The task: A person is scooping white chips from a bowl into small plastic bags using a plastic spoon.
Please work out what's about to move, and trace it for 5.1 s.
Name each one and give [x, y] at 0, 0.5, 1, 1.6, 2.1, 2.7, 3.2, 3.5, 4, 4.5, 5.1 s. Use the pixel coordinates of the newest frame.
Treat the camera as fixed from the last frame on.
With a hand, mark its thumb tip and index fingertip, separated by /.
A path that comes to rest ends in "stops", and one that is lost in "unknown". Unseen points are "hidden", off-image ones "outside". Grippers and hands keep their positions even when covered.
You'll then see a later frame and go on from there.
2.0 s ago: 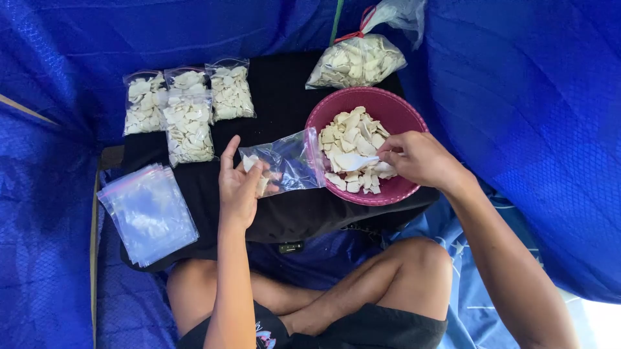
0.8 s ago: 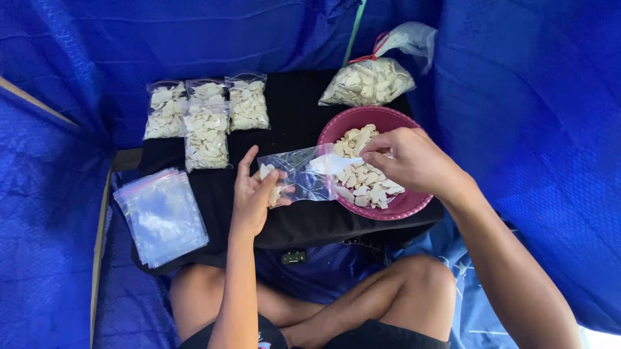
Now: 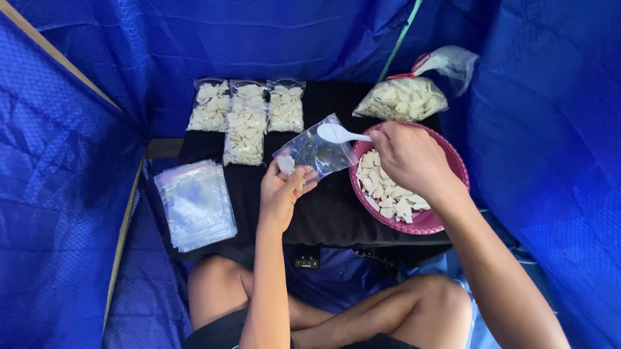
white plastic spoon: [344, 136] [343, 109] [330, 115] [340, 119] [342, 124] [394, 181] [381, 188] [385, 185] [398, 182] [402, 175] [404, 157]
clear zip bag with a few chips: [314, 152] [317, 169] [317, 178] [320, 183] [320, 184] [318, 164] [325, 170] stops
left hand: [300, 171]/[286, 154] [288, 175]/[290, 162] [294, 188]/[282, 177] [298, 188]/[280, 174] [293, 178]/[275, 164] [297, 153]/[288, 141] [300, 157]/[287, 141] stops
right hand: [373, 135]/[382, 149] [343, 168]/[357, 160] [339, 169]/[353, 166] [345, 171]/[358, 170] [349, 179]/[368, 171] [421, 185]/[425, 198] [408, 186]/[407, 191] [419, 181]/[413, 191] [429, 178]/[426, 189] [438, 173]/[432, 183] [445, 152]/[437, 166]

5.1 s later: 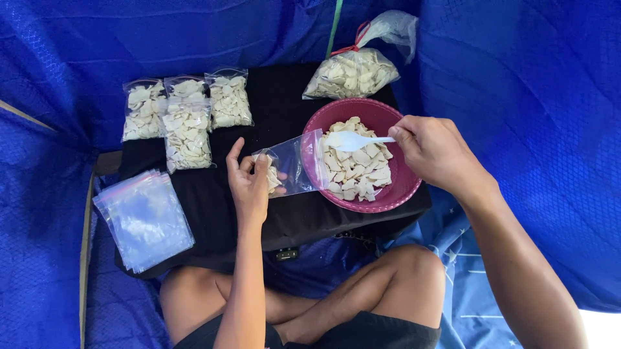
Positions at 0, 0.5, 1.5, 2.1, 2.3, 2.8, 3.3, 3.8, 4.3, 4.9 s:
white plastic spoon: [361, 142] [360, 139] [360, 141] [356, 146] [351, 148] [336, 149] [345, 150] [315, 152] [352, 160] [339, 171]
clear zip bag with a few chips: [290, 166] [291, 166] [291, 167] [292, 168] [293, 168] [292, 168] [293, 167] [288, 172] [289, 173] [291, 181]
left hand: [261, 157]/[241, 141] [261, 157]/[241, 141] [262, 159]/[241, 142] [263, 158]/[242, 142] [263, 158]/[242, 141] [262, 157]/[243, 142] [265, 158]/[242, 141] [314, 200]/[262, 135] [323, 204]/[285, 135] [328, 201]/[291, 155]
right hand: [400, 131]/[395, 147] [398, 129]/[394, 142] [397, 131]/[392, 143] [390, 136]/[386, 147] [384, 138]/[377, 146] [365, 138]/[357, 144] [376, 140]/[368, 147] [343, 148]/[344, 149] [379, 156]/[378, 153] [362, 167]/[362, 168]

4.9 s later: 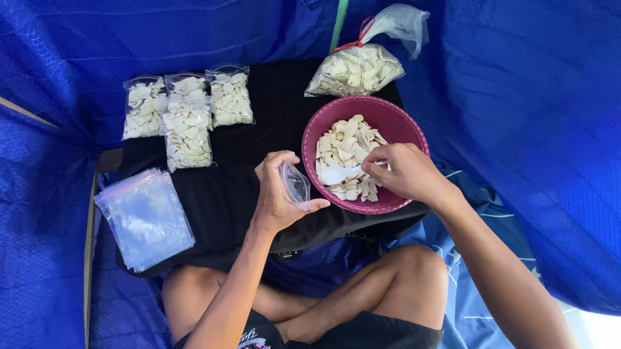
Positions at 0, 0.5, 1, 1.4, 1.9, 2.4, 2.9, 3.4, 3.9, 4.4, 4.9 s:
white plastic spoon: [344, 173] [334, 167] [279, 116] [270, 105] [339, 104] [353, 169] [348, 177] [361, 164] [350, 165] [350, 175] [357, 151]
clear zip bag with a few chips: [294, 183] [294, 183] [269, 180] [270, 173] [280, 154] [279, 159] [286, 164] [290, 165] [283, 162] [285, 163] [288, 164]
left hand: [332, 204]/[294, 157] [331, 203]/[287, 143] [315, 190]/[236, 139] [239, 183]/[209, 163] [253, 168]/[260, 168] [246, 161]/[247, 151] [254, 163]/[243, 146] [256, 164]/[243, 145] [247, 164]/[235, 147] [251, 164]/[240, 147] [254, 165]/[243, 146]
right hand: [368, 169]/[368, 169] [364, 164]/[360, 161] [283, 177]/[301, 166] [274, 166]/[287, 155] [348, 150]/[355, 154] [375, 160]/[385, 168] [377, 165]/[379, 174] [395, 149]/[394, 161] [366, 156]/[375, 158] [376, 167]/[376, 170] [389, 147]/[385, 153]

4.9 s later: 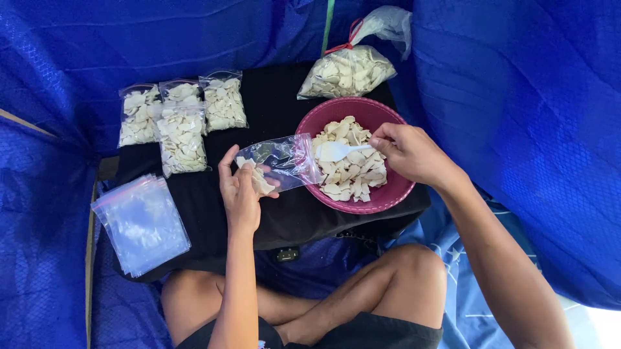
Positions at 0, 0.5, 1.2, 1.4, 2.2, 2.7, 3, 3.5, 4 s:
white plastic spoon: [344, 149] [314, 147] [275, 136] [266, 131] [269, 137] [271, 90] [278, 82] [288, 120] [344, 153]
clear zip bag with a few chips: [279, 164] [279, 163] [268, 151] [267, 148] [265, 149] [264, 149] [278, 155] [267, 169] [269, 150]
left hand: [246, 166]/[235, 147] [249, 165]/[234, 147] [266, 171]/[229, 152] [267, 172]/[227, 153] [266, 170]/[225, 154] [277, 173]/[231, 155] [266, 179]/[239, 172] [248, 179]/[220, 167] [241, 160]/[215, 142]
right hand: [375, 144]/[372, 150] [343, 138]/[345, 143] [296, 122]/[306, 129] [290, 121]/[299, 127] [298, 125]/[301, 124] [273, 156]/[296, 139] [295, 140]/[307, 129] [301, 174]/[312, 165] [371, 146]/[381, 157]

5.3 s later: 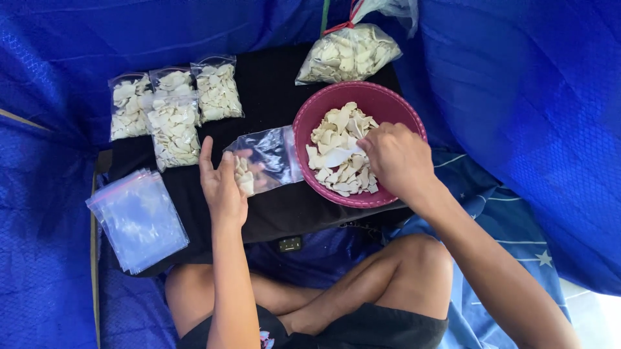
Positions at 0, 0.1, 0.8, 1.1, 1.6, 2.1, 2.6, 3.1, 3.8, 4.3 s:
white plastic spoon: [343, 153] [339, 158] [343, 148] [329, 147] [302, 139] [257, 127] [236, 130] [244, 88] [207, 124] [222, 113]
clear zip bag with a few chips: [264, 161] [266, 163] [272, 167] [273, 166] [271, 162] [263, 153] [260, 151] [253, 145] [244, 164] [227, 174]
left hand: [226, 156]/[206, 139] [227, 156]/[208, 141] [247, 164]/[214, 140] [248, 165]/[214, 140] [244, 163]/[214, 141] [224, 164]/[216, 154] [246, 158]/[220, 151] [246, 157]/[211, 149] [235, 158]/[239, 142] [227, 185]/[224, 157]
right hand: [365, 142]/[373, 151] [360, 146]/[367, 155] [376, 137]/[375, 147] [362, 135]/[359, 142] [334, 126]/[334, 132] [269, 104]/[291, 112] [264, 115]/[264, 112] [258, 115]/[292, 129] [246, 145]/[264, 142] [229, 147]/[253, 152]

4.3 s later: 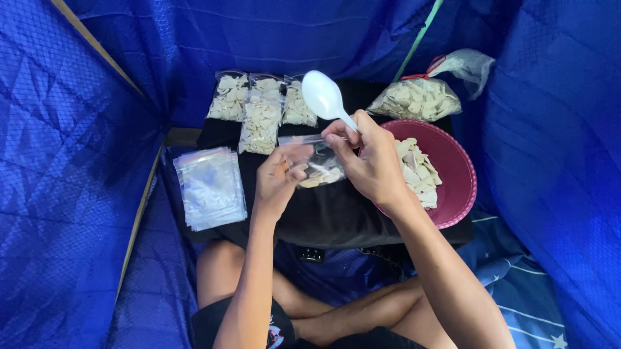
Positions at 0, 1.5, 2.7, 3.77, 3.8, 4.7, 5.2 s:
white plastic spoon: [337, 110] [334, 112] [410, 169] [400, 172] [403, 171] [355, 109] [362, 138]
clear zip bag with a few chips: [314, 161] [318, 172] [352, 167] [348, 168] [349, 168] [339, 174] [304, 139]
left hand: [309, 171]/[306, 149] [339, 194]/[324, 139] [375, 196]/[352, 139] [368, 187]/[349, 147] [368, 187]/[349, 147] [326, 183]/[293, 143] [276, 138]/[264, 127]
right hand: [330, 138]/[352, 146] [335, 157]/[352, 152] [431, 175]/[429, 174] [436, 184]/[427, 186] [439, 183]/[429, 185] [351, 164]/[357, 154] [345, 169]/[351, 168]

